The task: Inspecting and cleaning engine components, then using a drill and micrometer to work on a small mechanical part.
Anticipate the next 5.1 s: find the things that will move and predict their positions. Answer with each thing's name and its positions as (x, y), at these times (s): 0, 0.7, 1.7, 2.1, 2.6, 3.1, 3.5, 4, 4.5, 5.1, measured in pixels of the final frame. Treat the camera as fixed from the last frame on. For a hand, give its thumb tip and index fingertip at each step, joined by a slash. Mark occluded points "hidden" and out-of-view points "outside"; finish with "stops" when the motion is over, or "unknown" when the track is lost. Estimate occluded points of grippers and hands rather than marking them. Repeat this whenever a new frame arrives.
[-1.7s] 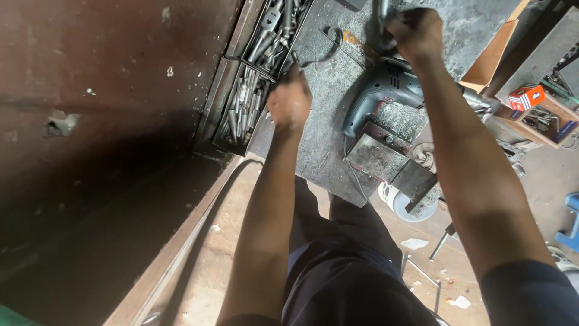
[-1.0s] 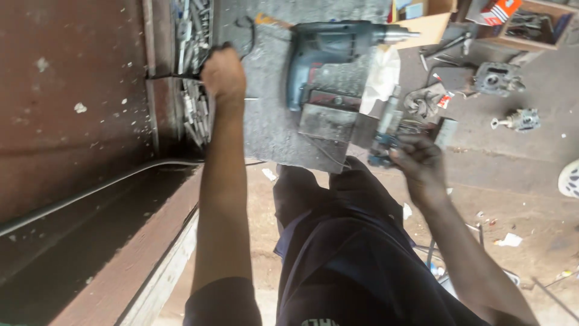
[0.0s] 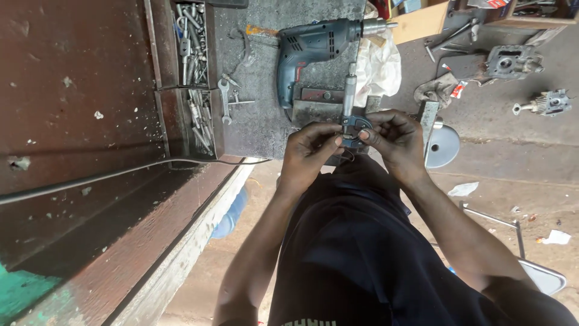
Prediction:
blue-framed micrometer: (348, 110) (350, 125) (366, 135) (370, 136) (374, 136) (372, 137) (359, 116) (360, 121) stops
small metal valve guide: (347, 137) (352, 149) (360, 156) (362, 156) (363, 155) (364, 158) (361, 146) (360, 151) stops
left hand: (338, 140)/(340, 128) (348, 153)/(348, 144) (359, 160)/(359, 151) (361, 161)/(360, 151) (362, 161)/(361, 151) (360, 163)/(360, 154) (350, 152)/(354, 139) (359, 156)/(354, 147) (364, 161)/(354, 148) (358, 154)/(354, 159)
right hand: (362, 135)/(366, 120) (350, 134)/(357, 112) (368, 121)/(363, 115) (380, 122)/(370, 115) (381, 123)/(373, 114) (388, 136)/(377, 114) (379, 131)/(374, 115) (380, 140)/(375, 119) (380, 146)/(375, 124) (380, 145)/(375, 125)

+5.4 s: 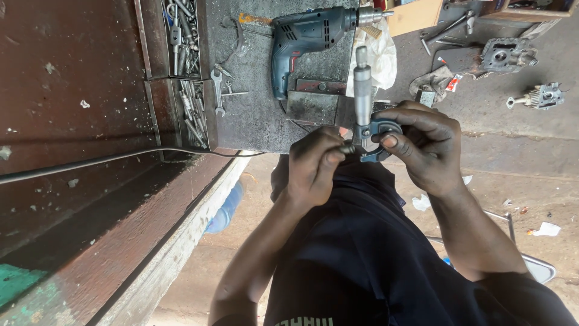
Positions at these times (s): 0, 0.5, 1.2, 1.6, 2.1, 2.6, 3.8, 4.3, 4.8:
blue-framed micrometer: (364, 117) (358, 118) (354, 117) (358, 108) (372, 105) outside outside outside outside
small metal valve guide: (348, 149) (361, 152) (360, 146) (356, 144) (354, 131) hidden (300, 20) stops
left hand: (338, 154)/(339, 153) (361, 157)/(350, 149) (356, 144)/(352, 147) (360, 150)/(350, 139) (344, 130)/(349, 143) (343, 18)/(339, 14) (359, 41)/(351, 18) stops
right hand: (384, 139)/(379, 116) (381, 140)/(378, 118) (378, 140)/(374, 118) (380, 133)/(377, 111) (388, 135)/(383, 112) (412, 22)/(412, 14) (381, 18)/(380, 14) stops

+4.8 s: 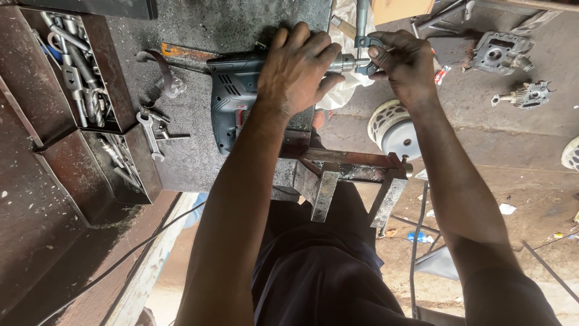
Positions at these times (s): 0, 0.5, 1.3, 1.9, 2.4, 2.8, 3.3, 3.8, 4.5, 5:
blue-framed micrometer: (362, 34) (379, 33) (365, 37) (363, 38) (361, 42) (390, 97) (310, 93) (188, 86) stops
blue-grey electric drill: (249, 80) (249, 80) (249, 80) (249, 80) (249, 80) (249, 86) (192, 129) (142, 174) (161, 169) (149, 181)
small metal valve guide: (363, 62) (363, 62) (363, 62) (363, 62) (363, 62) (364, 67) (266, 97) (152, 133) (157, 135) (155, 146)
left hand: (338, 79)/(332, 43) (338, 79)/(330, 44) (338, 81)/(330, 45) (338, 82)/(329, 46) (340, 84)/(332, 49) (344, 84)/(338, 46) (286, 99)/(259, 59) (207, 115)/(183, 104) (200, 108)/(186, 105) (199, 118)/(182, 112)
right hand: (369, 51)/(370, 40) (391, 49)/(390, 38) (377, 52)/(378, 40) (373, 53)/(375, 40) (369, 53)/(371, 41) (403, 90)/(394, 88) (355, 38)/(347, 26) (261, 93)/(253, 67) (236, 144)/(235, 133) (252, 124)/(259, 117)

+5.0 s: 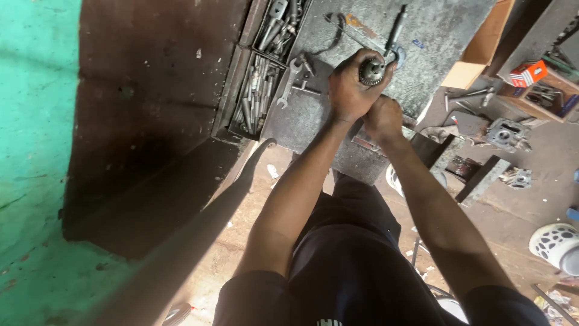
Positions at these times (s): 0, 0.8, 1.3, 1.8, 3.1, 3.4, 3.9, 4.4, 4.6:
blue-grey electric drill: (365, 89) (358, 94) (355, 95) (323, 104) (320, 113) stops
small metal valve guide: (375, 68) (364, 73) hidden hidden hidden hidden hidden hidden hidden
left hand: (393, 68)/(379, 60) (381, 69)/(371, 58) (374, 78)/(365, 61) (319, 83)/(306, 77) (320, 90)/(310, 87) stops
right hand: (364, 112)/(370, 109) (346, 139)/(369, 108) (371, 81)/(375, 60) (370, 93)/(371, 85) (325, 138)/(343, 83) (325, 139)/(343, 80) (322, 141)/(342, 78) (323, 142)/(344, 76) (326, 141)/(343, 81)

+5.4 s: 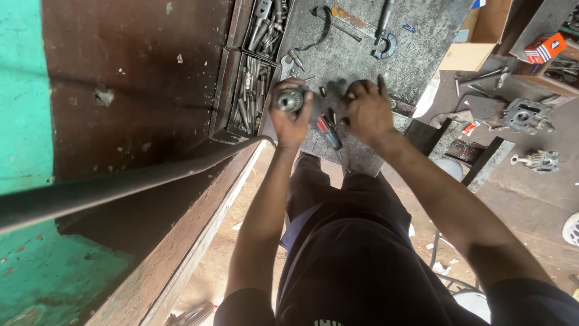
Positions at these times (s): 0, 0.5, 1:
blue-grey electric drill: (310, 109) (292, 126) (305, 89)
left hand: (310, 94)/(300, 85) (298, 101)/(284, 94) (341, 62)/(322, 45)
right hand: (343, 124)/(344, 108) (340, 125)/(340, 113) (397, 209)/(409, 193)

